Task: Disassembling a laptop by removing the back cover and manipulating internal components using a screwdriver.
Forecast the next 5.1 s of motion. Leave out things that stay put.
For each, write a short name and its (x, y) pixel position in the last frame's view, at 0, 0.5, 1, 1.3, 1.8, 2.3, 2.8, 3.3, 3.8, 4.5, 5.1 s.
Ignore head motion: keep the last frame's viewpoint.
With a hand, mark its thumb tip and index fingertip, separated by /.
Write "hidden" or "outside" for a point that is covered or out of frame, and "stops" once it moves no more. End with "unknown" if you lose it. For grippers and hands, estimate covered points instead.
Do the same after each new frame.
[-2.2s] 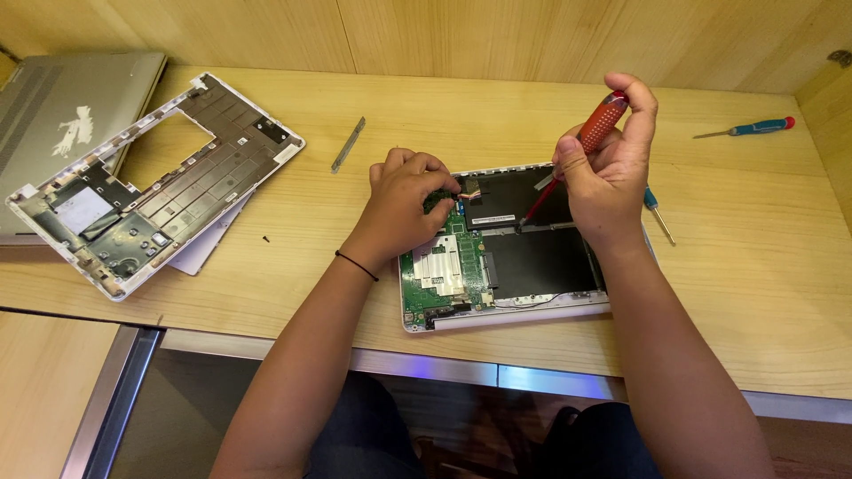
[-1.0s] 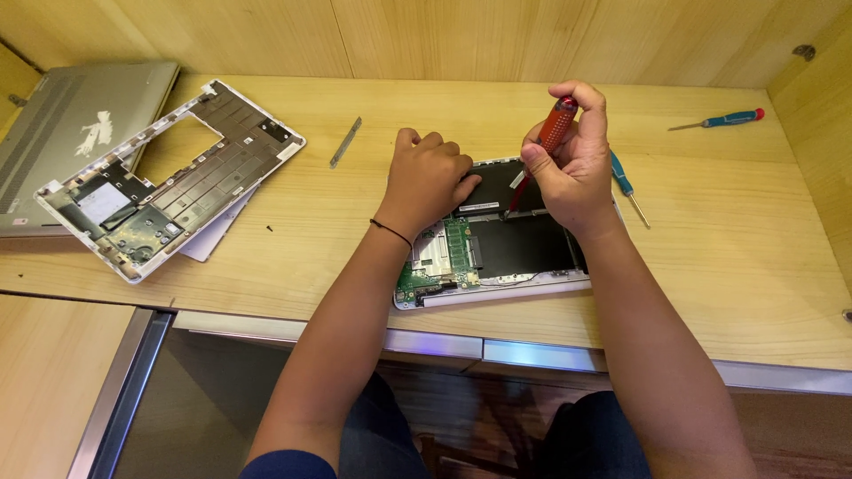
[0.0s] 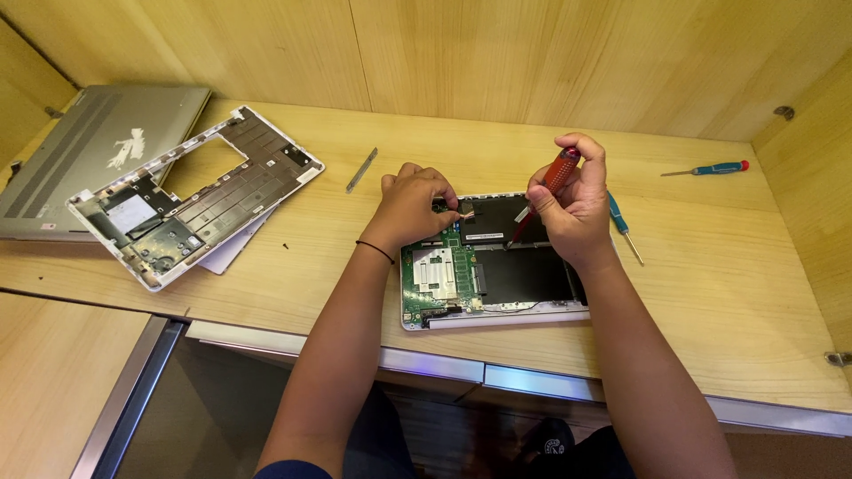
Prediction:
red-handled screwdriver: (547, 189) (553, 186) (543, 188) (545, 190) (528, 201) (587, 177) (559, 186) (552, 188) (547, 192) (548, 190) (536, 204)
left hand: (453, 220)/(452, 213) (448, 211)/(453, 211) (447, 210)/(451, 211) (455, 212)/(461, 206) (473, 213)/(480, 210) (479, 220)/(491, 195) (487, 232)/(495, 200) stops
right hand: (531, 185)/(562, 143) (539, 176)/(571, 137) (529, 184)/(559, 144) (530, 184)/(562, 142) (516, 200)/(534, 166) (603, 144)/(623, 124) (553, 171)/(578, 140) (542, 177)/(566, 145) (537, 186)/(558, 149) (547, 176)/(565, 145) (532, 179)/(542, 168)

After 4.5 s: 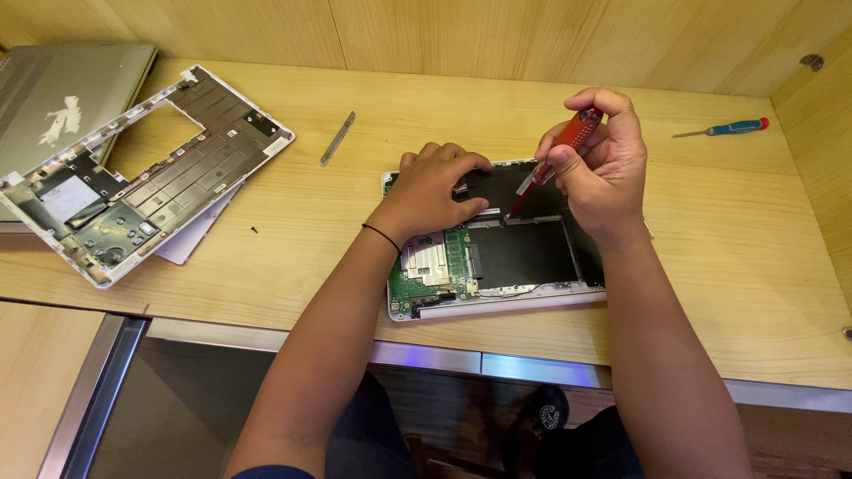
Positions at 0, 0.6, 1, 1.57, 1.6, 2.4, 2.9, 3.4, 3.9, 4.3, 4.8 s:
red-handled screwdriver: (554, 160) (540, 178) (539, 173) (525, 169) (525, 169) (523, 177) (524, 156) (542, 150) (537, 185) (536, 166) (532, 163)
small gray metal bracket: hidden hidden hidden hidden hidden hidden hidden (507, 199) (456, 169) (423, 149) (423, 149)
left hand: (482, 206)/(489, 171) (484, 203)/(489, 171) (531, 178)/(555, 165) (550, 200)/(527, 182) (549, 197)/(522, 183) (520, 177)/(541, 171) (545, 198)/(516, 181) (513, 200)/(512, 188) (426, 141)/(425, 130) (529, 177)/(527, 185) (532, 192)/(516, 178)
right hand: (553, 143)/(574, 105) (535, 147)/(546, 133) (547, 133)/(539, 148) (526, 158)/(527, 158) (528, 164)/(520, 159) (562, 171)/(520, 166) (529, 133)/(528, 110) (523, 137)/(542, 115) (522, 148)/(545, 161) (526, 156)/(534, 119) (539, 140)/(528, 114)

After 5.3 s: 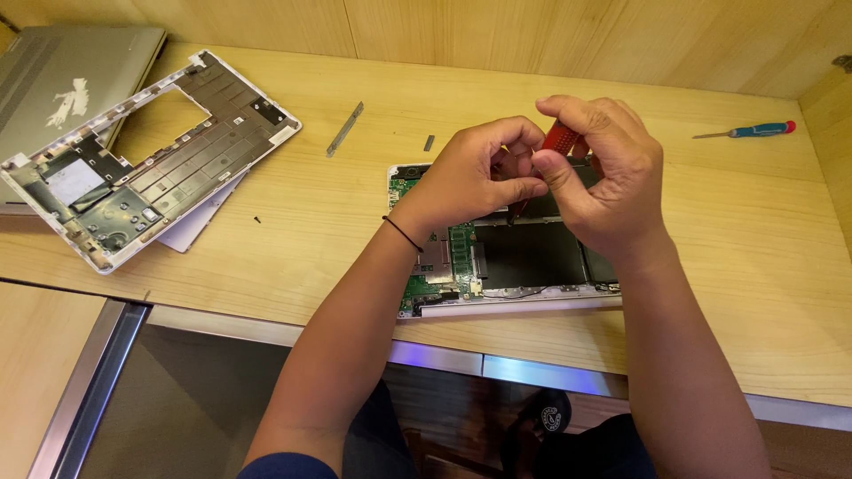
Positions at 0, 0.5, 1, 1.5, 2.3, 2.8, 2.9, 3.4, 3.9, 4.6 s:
red-handled screwdriver: (549, 157) (551, 156) (549, 159) (608, 137) (682, 194) (716, 241) (707, 243) (688, 247) (684, 269) (708, 248)
tiny black screw: hidden hidden hidden (528, 197) hidden hidden hidden hidden hidden (382, 173)
left hand: (546, 188)/(537, 166) (560, 194)/(524, 176) (533, 187)/(519, 167) (523, 201)/(528, 192) (407, 154)/(394, 152) (397, 156)/(382, 153) (395, 158)/(382, 154) (390, 162)/(379, 151) (360, 142)/(372, 140) (620, 160)/(628, 161)
right hand: (536, 148)/(543, 108) (535, 145)/(548, 111) (517, 161)/(541, 108) (639, 91)/(660, 72) (720, 156)/(773, 109) (730, 213)/(792, 163) (723, 218)/(783, 165) (696, 229)/(750, 180) (707, 276)/(741, 233) (740, 229)/(762, 196)

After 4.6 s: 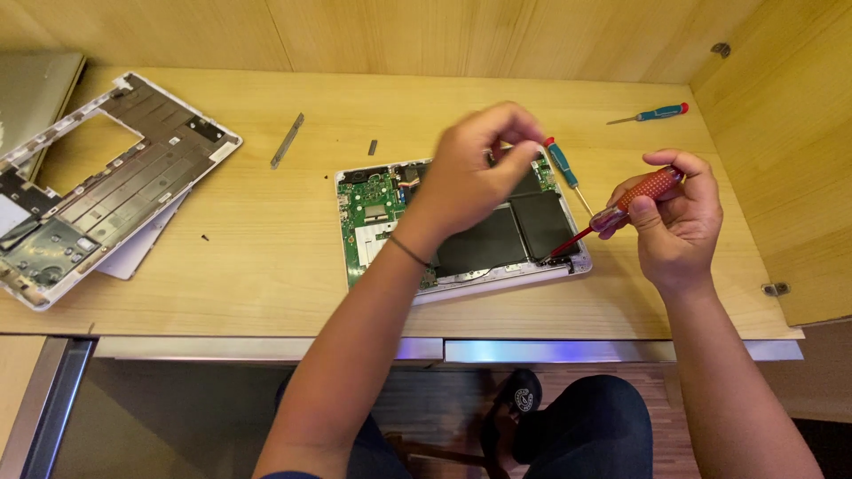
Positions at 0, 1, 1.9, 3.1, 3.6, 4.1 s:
red-handled screwdriver: (616, 214) (620, 215) (567, 229) (567, 224) (566, 214) (564, 226)
left hand: (533, 145)/(539, 146) (582, 208)/(585, 206) (568, 233)/(576, 237) (564, 232)/(586, 219) (579, 253)/(588, 217) (586, 250)/(582, 231)
right hand: (637, 195)/(651, 166) (644, 197)/(660, 163) (604, 223)/(592, 222) (592, 216)/(579, 195) (564, 215)/(585, 213) (562, 206)/(599, 219)

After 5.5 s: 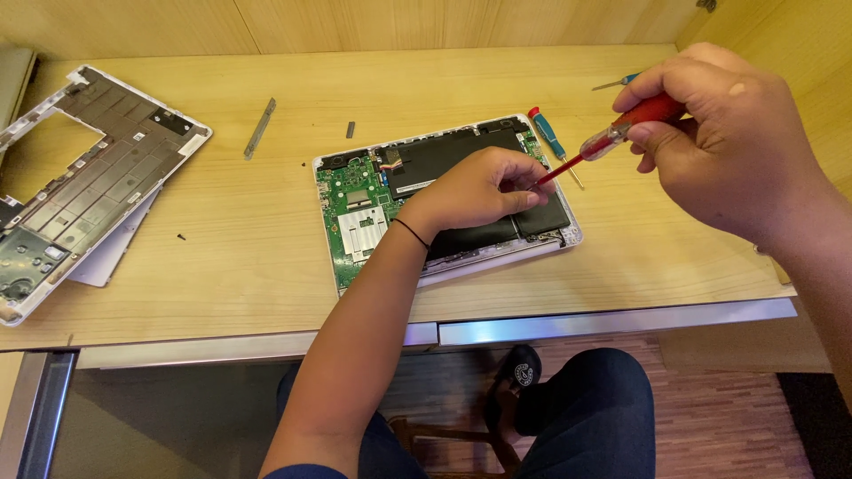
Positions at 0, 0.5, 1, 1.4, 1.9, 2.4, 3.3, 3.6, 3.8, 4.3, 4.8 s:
red-handled screwdriver: (606, 140) (623, 164) (632, 178) (621, 197) (616, 196) (624, 188) (576, 199) (588, 192) (584, 193) (583, 193) (582, 186)
left hand: (539, 200)/(553, 196) (355, 136)/(343, 139) (305, 166)/(298, 166) (289, 158)/(289, 162) (270, 141)/(265, 145) (252, 98)/(245, 112) (578, 169)/(583, 185) (591, 209)/(586, 204) (606, 218)/(576, 195) (587, 214)/(602, 206) (585, 208)/(594, 193)
right hand: (644, 132)/(622, 112) (649, 163)/(648, 129) (653, 172)/(660, 149) (637, 187)/(638, 179) (631, 183)/(636, 178) (632, 155)/(657, 181) (580, 174)/(583, 172) (654, 190)/(594, 181) (593, 179)/(600, 189) (636, 189)/(606, 178) (605, 184)/(598, 163)

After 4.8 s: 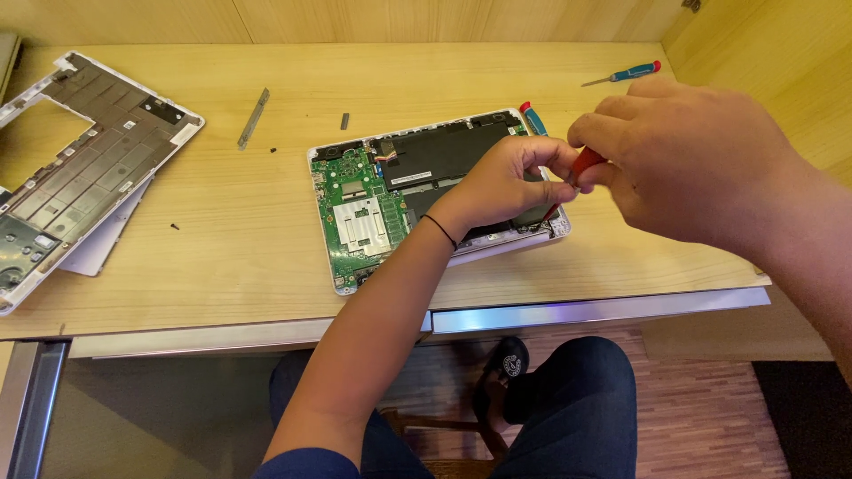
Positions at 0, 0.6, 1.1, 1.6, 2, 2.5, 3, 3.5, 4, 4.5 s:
red-handled screwdriver: (574, 174) (572, 171) (575, 176) (612, 128) (628, 132) (564, 132) (616, 174) (613, 184) (614, 182) (608, 178)
tiny black screw: hidden hidden hidden (545, 175) (514, 175) (481, 174) (364, 163) (262, 154) hidden hidden
left hand: (576, 196)/(585, 180) (575, 183)/(596, 172) (579, 195)/(587, 175) (546, 153)/(569, 146) (512, 166)/(512, 171) (474, 177)/(472, 181) (271, 139)/(273, 138) (251, 125)/(265, 122) (343, 144)/(352, 145) (339, 142)/(348, 144)
right hand: (595, 171)/(589, 151) (611, 170)/(586, 158) (588, 164)/(577, 154) (647, 93)/(649, 91) (673, 98)/(663, 93) (609, 96)/(607, 96) (640, 142)/(644, 150) (644, 151)/(641, 158) (640, 153)/(640, 159) (636, 148)/(638, 153)

